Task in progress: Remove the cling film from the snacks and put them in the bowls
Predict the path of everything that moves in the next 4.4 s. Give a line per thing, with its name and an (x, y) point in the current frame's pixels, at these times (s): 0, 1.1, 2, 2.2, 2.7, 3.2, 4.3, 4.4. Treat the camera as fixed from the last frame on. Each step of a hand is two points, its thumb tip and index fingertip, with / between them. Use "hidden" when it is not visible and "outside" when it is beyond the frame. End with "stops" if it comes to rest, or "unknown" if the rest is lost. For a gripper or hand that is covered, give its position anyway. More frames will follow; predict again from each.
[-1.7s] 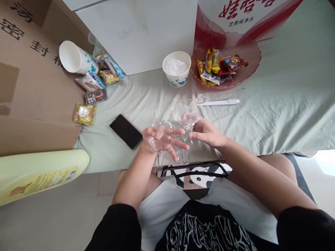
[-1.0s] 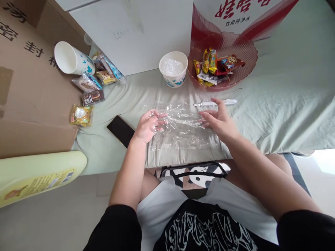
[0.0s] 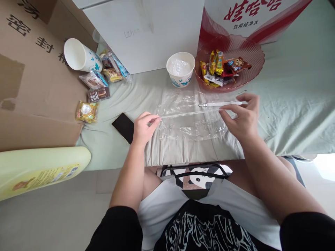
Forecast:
clear cling film: (189, 117) (184, 125) (191, 132) (185, 130) (188, 123) (187, 131) hidden hidden
left hand: (160, 121)/(159, 118) (168, 113)/(184, 114) (170, 127)/(177, 129) (173, 122)/(174, 121) (180, 122)/(179, 119) (174, 126)/(172, 129) (193, 67)/(195, 58) (194, 69)/(199, 58)
right hand: (220, 110)/(219, 110) (191, 126)/(196, 128) unknown

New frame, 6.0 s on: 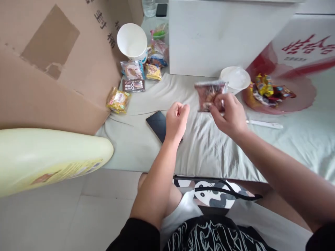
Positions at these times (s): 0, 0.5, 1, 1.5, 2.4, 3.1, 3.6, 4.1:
clear cling film: (211, 94) (230, 128) (247, 140) (233, 136) (233, 124) (239, 127) (234, 132) (242, 141)
blue and brown snack packets: (211, 96) (226, 128) (238, 136) (228, 136) (228, 125) (231, 128) (236, 130) (234, 130)
white utility knife: (264, 124) (264, 124) (264, 124) (264, 124) (254, 131) (280, 125) (304, 126) (304, 126)
left hand: (190, 103)/(181, 116) (233, 121)/(229, 116) (235, 128)/(230, 126) (226, 137)/(231, 135) (229, 139)/(236, 138) (232, 133)/(219, 113) (197, 116)/(195, 105) (231, 125)/(223, 131)
right hand: (209, 106)/(208, 104) (237, 152)/(248, 140) (248, 144)/(244, 146) (252, 133)/(251, 126) (249, 136)/(244, 132) (259, 134)/(257, 124) (273, 132)/(267, 126) (247, 139)/(242, 132)

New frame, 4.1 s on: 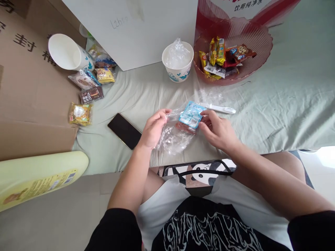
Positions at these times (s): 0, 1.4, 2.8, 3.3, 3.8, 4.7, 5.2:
clear cling film: (177, 132) (164, 134) (179, 125) (184, 119) (185, 116) (189, 112) (187, 115)
blue and brown snack packets: (192, 116) (233, 56) stops
left hand: (168, 118)/(165, 125) (137, 107)/(144, 114) (158, 115)/(157, 119) (160, 113)/(156, 109) (150, 112)/(145, 102) (153, 119)/(154, 122) (142, 108)/(144, 119)
right hand: (199, 124)/(197, 117) (212, 127)/(214, 88) (198, 123)/(188, 130) (214, 105)/(210, 111) (225, 103)/(233, 91) (217, 110)/(219, 102) (224, 104)/(219, 112)

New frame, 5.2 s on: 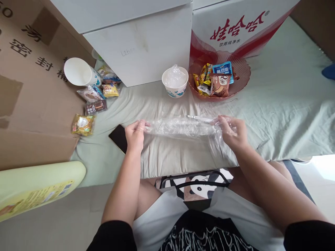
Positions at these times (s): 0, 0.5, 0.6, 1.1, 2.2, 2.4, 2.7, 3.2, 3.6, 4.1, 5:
clear cling film: (184, 128) (183, 133) (183, 135) (185, 145) (200, 149) (199, 144) (187, 148) (189, 141) (187, 139) (185, 135) (183, 134)
left hand: (144, 120)/(145, 130) (156, 127)/(151, 127) (156, 126)/(151, 126) (152, 134)/(148, 136) (151, 116)/(167, 120) (159, 118)/(176, 124) (183, 136)/(186, 135) (173, 135)/(174, 136) (175, 135)/(173, 133) (179, 136)/(178, 133) (174, 134)/(168, 126)
right hand: (216, 118)/(212, 124) (213, 129)/(211, 126) (212, 127)/(214, 129) (213, 128)/(215, 122) (196, 132)/(202, 138) (197, 128)/(202, 133) (192, 140)/(196, 141) (195, 136)/(198, 137) (197, 130)/(200, 119) (190, 137)/(193, 135) (200, 129)/(200, 121)

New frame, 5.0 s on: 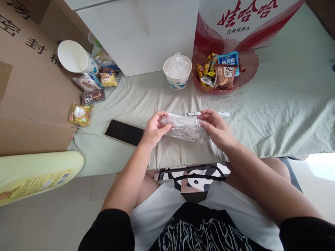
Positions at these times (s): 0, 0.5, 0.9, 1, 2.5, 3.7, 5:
clear cling film: (183, 127) (188, 133) (188, 138) (186, 137) hidden hidden hidden
yellow snack packet: (80, 114) (80, 114) (80, 114) (80, 114) (80, 114) (129, 104) (175, 118)
clear cling film: (80, 114) (80, 114) (80, 114) (80, 114) (80, 114) (129, 104) (176, 118)
left hand: (174, 127)/(168, 118) (186, 134)/(187, 128) (181, 129)/(183, 133) (180, 128)/(182, 133) (195, 75)/(190, 69) (135, 109)/(129, 95) (166, 117)/(166, 106)
right hand: (201, 122)/(201, 114) (188, 134)/(189, 133) (196, 130)/(192, 135) (194, 131)/(191, 133) (198, 123)/(192, 127) (201, 123)/(197, 121) (209, 118)/(204, 117)

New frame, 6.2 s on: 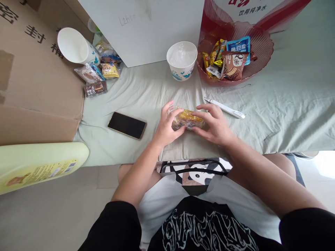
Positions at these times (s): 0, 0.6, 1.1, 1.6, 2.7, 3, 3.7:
yellow snack packet: (188, 119) (185, 116) (180, 116) (183, 121) (188, 132) (195, 137) (227, 36)
clear cling film: (187, 121) (178, 117) (185, 116) (184, 122) (183, 144) (170, 147) (172, 130)
left hand: (184, 125)/(182, 110) (169, 119)/(174, 112) (162, 110)/(163, 109) (164, 127)/(167, 129) (178, 115)/(174, 117) (163, 105)/(161, 111) (160, 104)/(158, 109)
right hand: (192, 125)/(189, 117) (192, 122)/(190, 123) (211, 114)/(210, 104) (212, 119)/(210, 123) (195, 131)/(182, 112) (191, 132)/(188, 119) (229, 26)/outside

